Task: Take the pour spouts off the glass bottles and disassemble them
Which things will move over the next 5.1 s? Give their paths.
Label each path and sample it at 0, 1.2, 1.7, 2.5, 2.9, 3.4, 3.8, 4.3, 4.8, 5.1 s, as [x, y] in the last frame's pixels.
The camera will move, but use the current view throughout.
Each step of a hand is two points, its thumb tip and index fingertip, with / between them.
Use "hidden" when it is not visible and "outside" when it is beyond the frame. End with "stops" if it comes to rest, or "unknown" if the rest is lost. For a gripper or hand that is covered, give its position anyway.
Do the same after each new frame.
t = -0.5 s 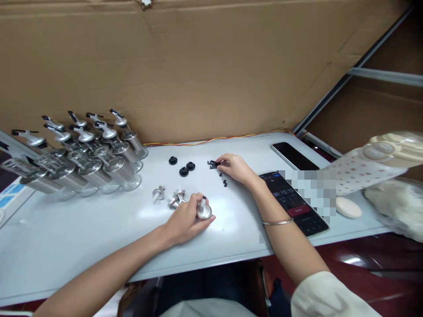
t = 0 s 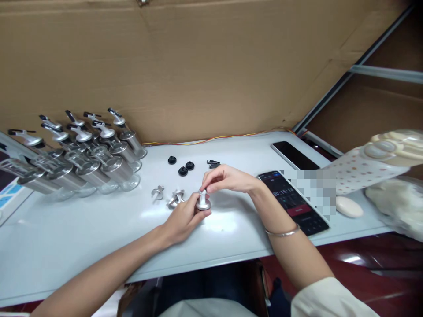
silver metal pour spout: [204, 202] [205, 213] [206, 214] [206, 213] [206, 213] [204, 205] [202, 196] [194, 193] [190, 184] [196, 186]
small black spout cap: hidden hidden [229, 174] [224, 180] [223, 181] hidden hidden hidden hidden hidden
black round stopper: hidden hidden hidden hidden hidden hidden [196, 200] [197, 198] [196, 184] hidden
left hand: [208, 209]/[204, 204] [211, 220]/[203, 213] [212, 221]/[204, 214] [212, 220]/[205, 212] [212, 221]/[205, 212] [209, 214]/[205, 208] [204, 204]/[199, 190] [198, 198]/[195, 188] [189, 191]/[192, 180] [186, 194]/[196, 183]
right hand: [206, 192]/[201, 191] [216, 158]/[214, 162] [232, 173]/[227, 174] [226, 187]/[219, 179] [226, 188]/[219, 182] [207, 187]/[207, 185] [207, 197]/[208, 191] [195, 188]/[208, 195] [194, 186]/[196, 187] [194, 181]/[204, 193]

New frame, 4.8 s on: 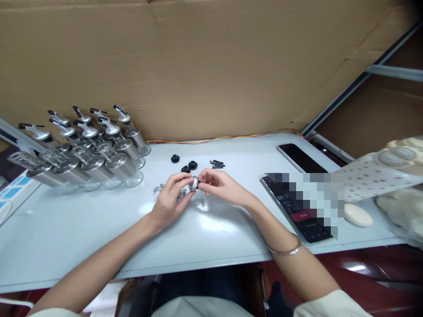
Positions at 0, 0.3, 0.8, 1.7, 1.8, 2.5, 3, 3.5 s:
silver metal pour spout: [193, 184] [198, 185] [194, 190] [183, 188] [180, 189] [180, 179] [157, 168] [156, 171]
black round stopper: [198, 184] hidden hidden [193, 186] [190, 189] [186, 178] [163, 167] [173, 163]
left hand: [191, 191]/[195, 179] [188, 193]/[198, 183] [194, 195]/[189, 189] [179, 179]/[169, 194] [179, 178]/[168, 195] [178, 183]/[171, 181] [148, 160]/[150, 177] [152, 168]/[147, 177]
right hand: [196, 186]/[198, 187] [196, 181]/[206, 193] [195, 185]/[209, 198] [190, 189]/[191, 193] [187, 192]/[190, 194] [182, 172]/[192, 182] [162, 165]/[170, 176] [179, 163]/[172, 162]

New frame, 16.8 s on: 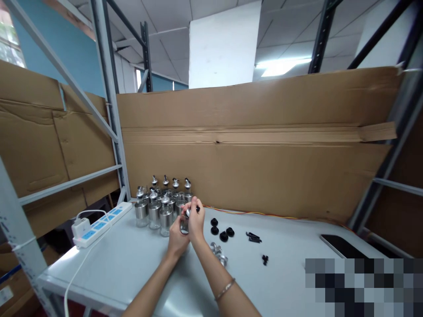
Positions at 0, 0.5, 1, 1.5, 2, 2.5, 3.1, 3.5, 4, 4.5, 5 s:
glass bottle with steel sleeve: [184, 225] [177, 234] [180, 224] stops
silver metal pour spout: [188, 213] [181, 213] [269, 291] [271, 296] [260, 293] [258, 298] [252, 296] [252, 302] [254, 301] stops
black spout lever: [198, 209] [183, 213] [276, 281] [281, 288] [262, 284] [258, 282] [255, 283] [257, 290] [257, 288] hidden hidden
left hand: [190, 226]/[187, 222] [183, 219]/[179, 216] [201, 231]/[192, 223] [273, 302]/outside [272, 308]/[266, 286] [271, 309]/[269, 305] outside outside outside [276, 313]/outside [274, 307]/outside
right hand: [195, 195]/[188, 207] [174, 203]/[182, 209] [287, 269]/[272, 283] [273, 274]/[265, 279] [272, 273]/[248, 275] [262, 272]/[252, 268] [253, 288]/[249, 266] [252, 298]/[248, 275] [257, 286]/[249, 288] [259, 283]/[253, 296] [260, 284]/[255, 298]

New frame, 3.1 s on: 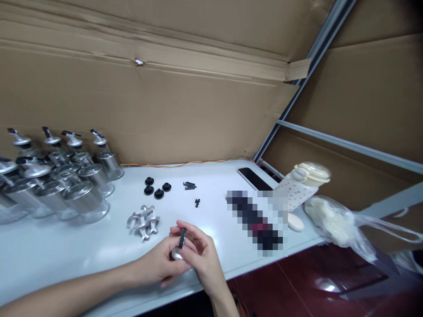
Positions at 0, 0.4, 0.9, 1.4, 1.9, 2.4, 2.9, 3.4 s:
silver metal pour spout: [178, 252] [178, 255] [180, 253] [181, 251] [183, 249] [181, 244] [176, 236] [182, 248]
black spout lever: [182, 238] [184, 242] [184, 239] hidden hidden hidden hidden [194, 193]
left hand: [191, 270]/[195, 261] [188, 272]/[188, 266] [197, 263]/[190, 269] [198, 259]/[190, 267] [197, 253]/[193, 266] [195, 247]/[193, 256] [189, 236]/[184, 249] [195, 260]/[188, 253]
right hand: [178, 248]/[176, 224] [177, 255]/[176, 232] [184, 239]/[177, 242] [186, 235]/[181, 247] [187, 233]/[183, 246] [185, 229]/[181, 240] [174, 222]/[180, 233] [196, 188]/[193, 192]

